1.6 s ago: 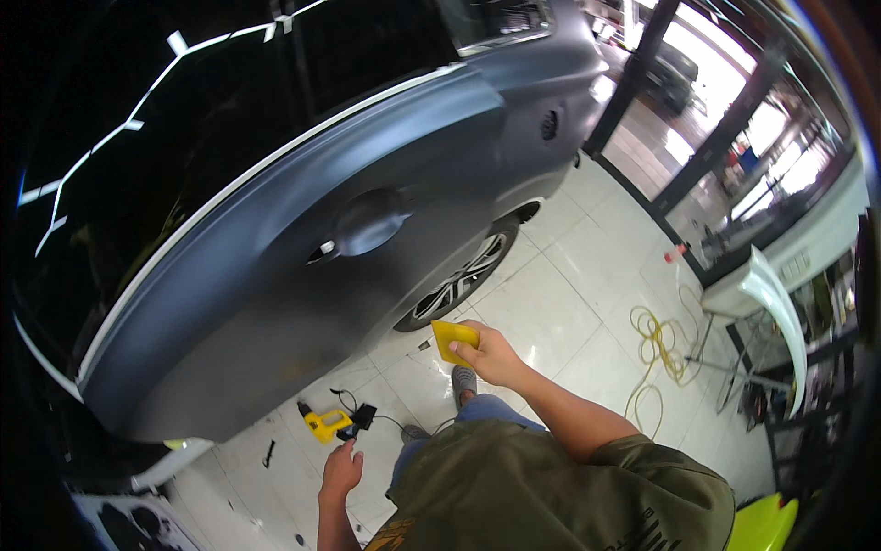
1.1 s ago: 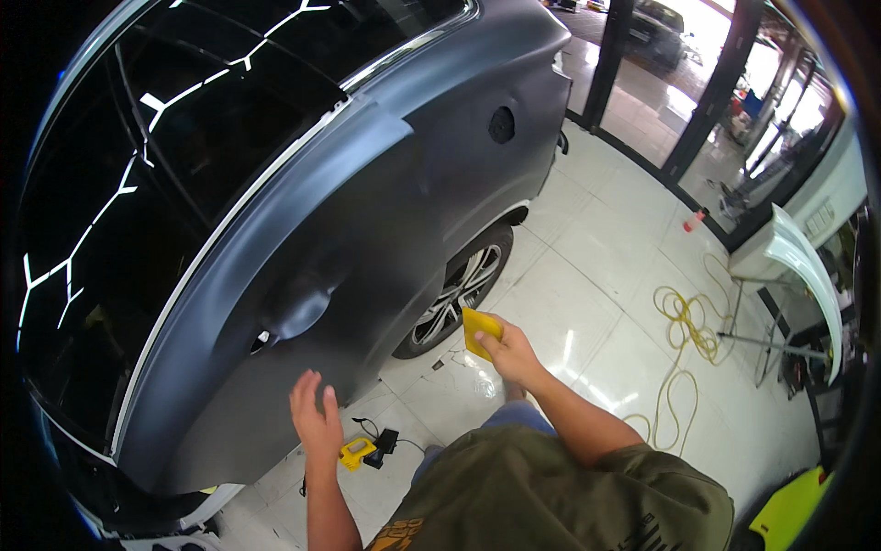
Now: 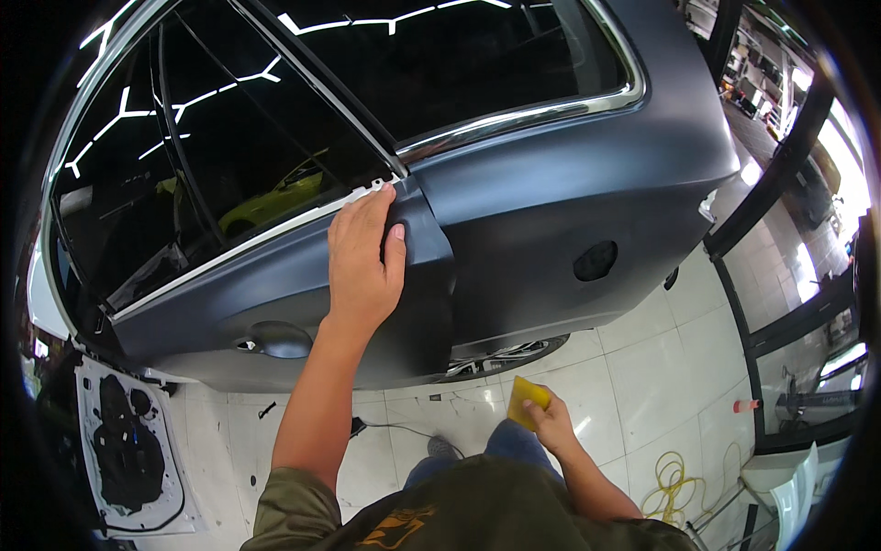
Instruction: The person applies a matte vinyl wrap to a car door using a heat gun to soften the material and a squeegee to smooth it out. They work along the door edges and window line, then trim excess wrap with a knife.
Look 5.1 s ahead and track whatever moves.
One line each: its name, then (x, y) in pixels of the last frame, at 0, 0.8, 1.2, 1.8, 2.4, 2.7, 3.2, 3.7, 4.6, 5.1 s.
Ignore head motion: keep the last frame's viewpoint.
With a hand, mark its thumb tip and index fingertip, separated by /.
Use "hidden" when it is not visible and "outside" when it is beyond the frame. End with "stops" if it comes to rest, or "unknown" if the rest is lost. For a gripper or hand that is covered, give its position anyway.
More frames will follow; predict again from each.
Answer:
yellow squeegee: (527, 401) (540, 363) hidden hidden hidden hidden hidden hidden hidden (521, 408)
car door with matte grey vinyl wrap: (282, 296) (264, 307) (270, 307) (290, 306) (295, 304) (287, 308) (289, 302) (284, 313) (301, 316) (301, 316)
left hand: (397, 227)/(392, 189) (400, 255)/(359, 232) (420, 330)/(361, 311) (406, 279)/(366, 261) (435, 269)/(387, 245) (424, 269)/(379, 253) (418, 292)/(399, 291) (415, 340)/(394, 333) (412, 494)/(413, 492) outside
right hand: (527, 400)/(523, 390) (546, 369)/(529, 359) (579, 386)/(562, 380) (609, 435)/(603, 430) (609, 467)/(603, 459) (615, 450)/(605, 441) (639, 417)/(629, 425) (633, 411)/(621, 412) (610, 452)/(596, 444) (530, 406)/(527, 397)

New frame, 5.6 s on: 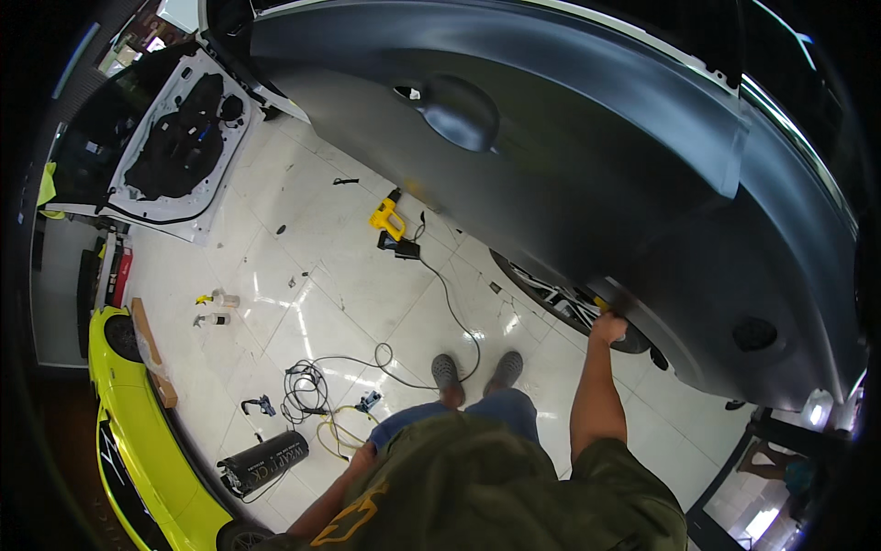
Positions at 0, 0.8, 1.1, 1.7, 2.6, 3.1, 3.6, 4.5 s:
yellow squeegee: (602, 303) (615, 302) stops
car door with matte grey vinyl wrap: (496, 117) (496, 117) (462, 113) (435, 129) (228, 290) (186, 296) (185, 299) (204, 263)
left hand: (377, 447)/(377, 446) (359, 431)/(357, 431) (340, 403)/(345, 407) (313, 445)/(316, 443) (162, 456)/(145, 434) (152, 441)/(130, 420) (163, 447)/(136, 424) (277, 422)/(273, 411)
right hand: (607, 305)/(611, 310) (605, 332)/(606, 327) (708, 219)/(693, 200) (646, 254)/(646, 240) (204, 443)/(207, 431) (198, 453)/(191, 436) (362, 484)/(369, 477) (450, 439)/(457, 437)

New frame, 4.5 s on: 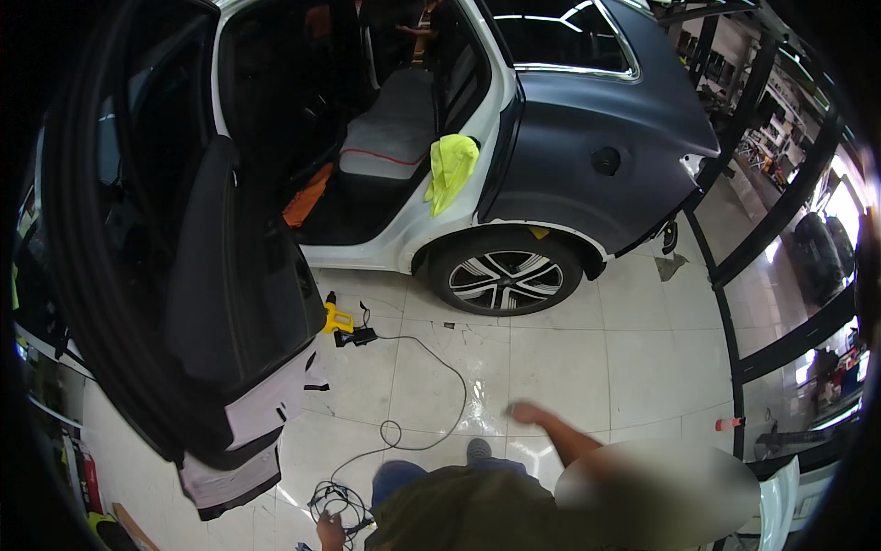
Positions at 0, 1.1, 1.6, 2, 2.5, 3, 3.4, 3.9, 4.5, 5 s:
yellow heat gun: (336, 320) (336, 320) (327, 321) (351, 340) (400, 330) (454, 325) (444, 395) (486, 440) (426, 532) outside
car door with matte grey vinyl wrap: (207, 275) (207, 275) (207, 275) (207, 275) (207, 275) (207, 275) (207, 275) (207, 275) (287, 258) (299, 263)
left hand: (338, 517)/(327, 511) (353, 332)/(347, 340) (346, 331)/(340, 342) (366, 354)/(359, 357) (407, 360)/(390, 360) (462, 377)/(443, 359) (460, 469)/(439, 445) (346, 529)/(341, 516) (181, 465)/(171, 425) (196, 462)/(183, 411)

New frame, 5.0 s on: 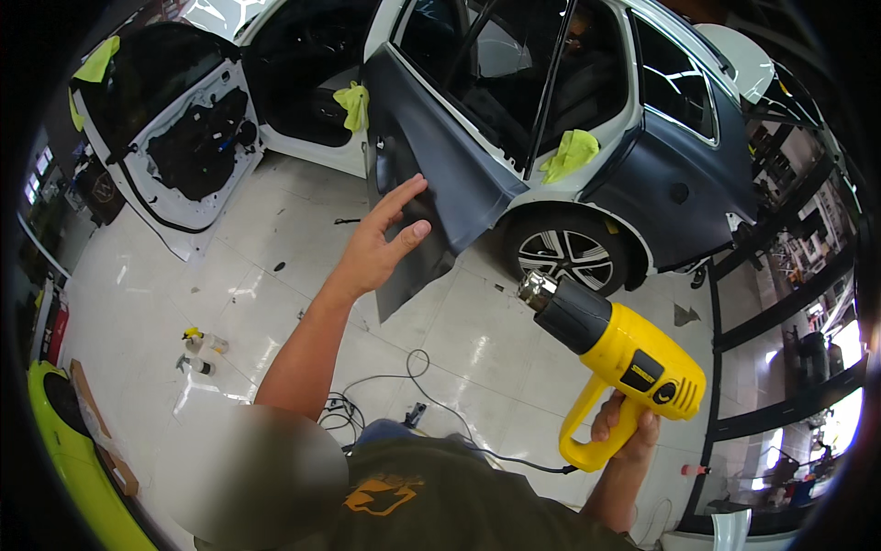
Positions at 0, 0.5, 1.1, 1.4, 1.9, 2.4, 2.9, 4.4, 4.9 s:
yellow heat gun: (626, 355) (592, 427) (496, 458) (512, 454) (504, 433) (439, 424) hidden hidden hidden
car door with matte grey vinyl wrap: (434, 172) (442, 183) (445, 184) (438, 180) (439, 184) (427, 152) (414, 176) (439, 175) (432, 170)
left hand: (426, 227)/(422, 186) (413, 196)/(414, 163) (450, 221)/(458, 170) (453, 226)/(458, 168) (449, 228)/(456, 172) (449, 234)/(454, 168) (453, 251)/(442, 166) unknown
right hand: (652, 411)/(623, 386) (646, 509)/(668, 455) outside outside/(548, 550) outside/(530, 533) (429, 424)/(434, 424) (352, 418)/(354, 423) (460, 264)/(464, 263) (464, 259)/(464, 265)

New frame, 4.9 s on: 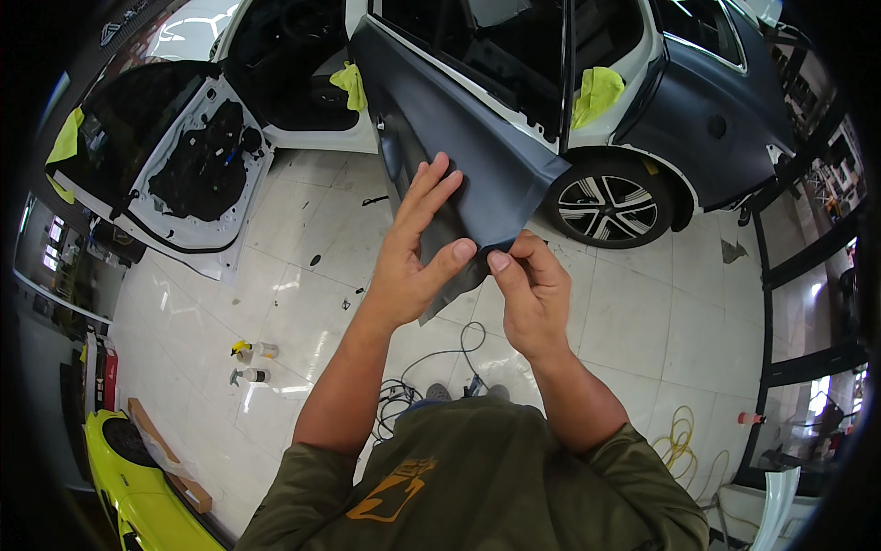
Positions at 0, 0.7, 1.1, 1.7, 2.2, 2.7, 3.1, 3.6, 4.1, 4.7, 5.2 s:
car door with matte grey vinyl wrap: (447, 138) (471, 148) (472, 150) (479, 147) (511, 161) (514, 144) (516, 144) (515, 139) (515, 141) (520, 141) (529, 142)
left hand: (473, 249)/(459, 179) (456, 265)/(451, 205) (452, 271)/(450, 205) (460, 253)/(458, 207) (449, 243)/(449, 202) (434, 247)/(432, 205) (442, 240)/(437, 201) (452, 229)/(439, 190) (443, 247)/(439, 200) (448, 239)/(455, 200) (461, 237)/(454, 197)
right hand: (494, 257)/(496, 263) (481, 248)/(480, 249) (485, 253)/(484, 252) (479, 245)/(480, 242) (505, 261)/(500, 245) (477, 243)/(467, 231) (474, 245)/(470, 238) (474, 248)/(477, 242) (481, 249)/(479, 240) (496, 238)/(489, 231) (497, 236)/(485, 226)

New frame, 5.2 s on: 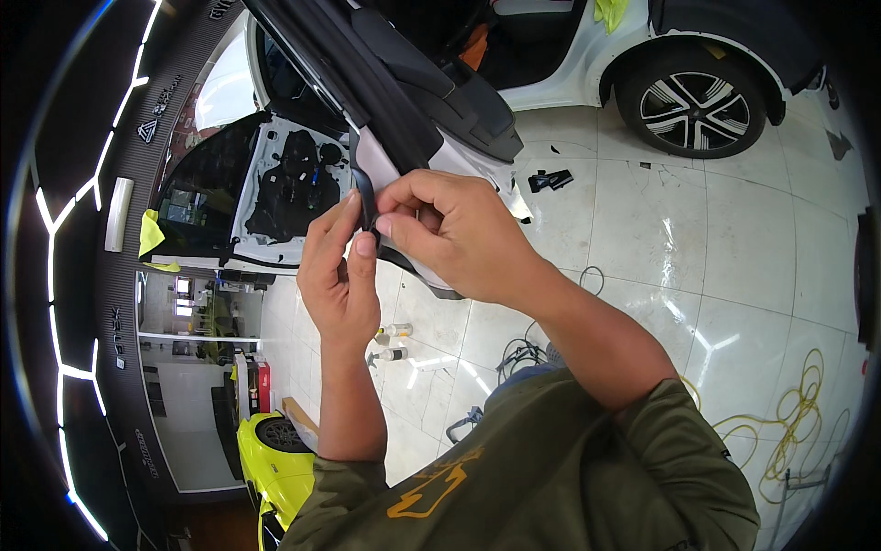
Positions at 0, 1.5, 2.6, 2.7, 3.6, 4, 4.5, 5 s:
yellow heat gun: hidden hidden hidden hidden hidden (656, 340) (759, 263) (740, 307)
car door with matte grey vinyl wrap: (399, 110) (402, 113) (377, 116) (360, 125) (393, 139) (408, 129) (404, 122) (363, 142)
left hand: (370, 237)/(358, 201) (370, 229)/(358, 200) (367, 248)/(362, 204) (351, 211)/(352, 170) (317, 184)/(332, 130) (394, 246)/(407, 220) (408, 192)/(411, 181) (385, 182)/(390, 167)
right hand: (393, 226)/(392, 217) (390, 223)/(397, 214) (565, 294)/(570, 298) (583, 364)/(587, 361) (583, 407)/(590, 405) (647, 360)/(651, 353) (769, 302)/(766, 287) (742, 343)/(750, 311)

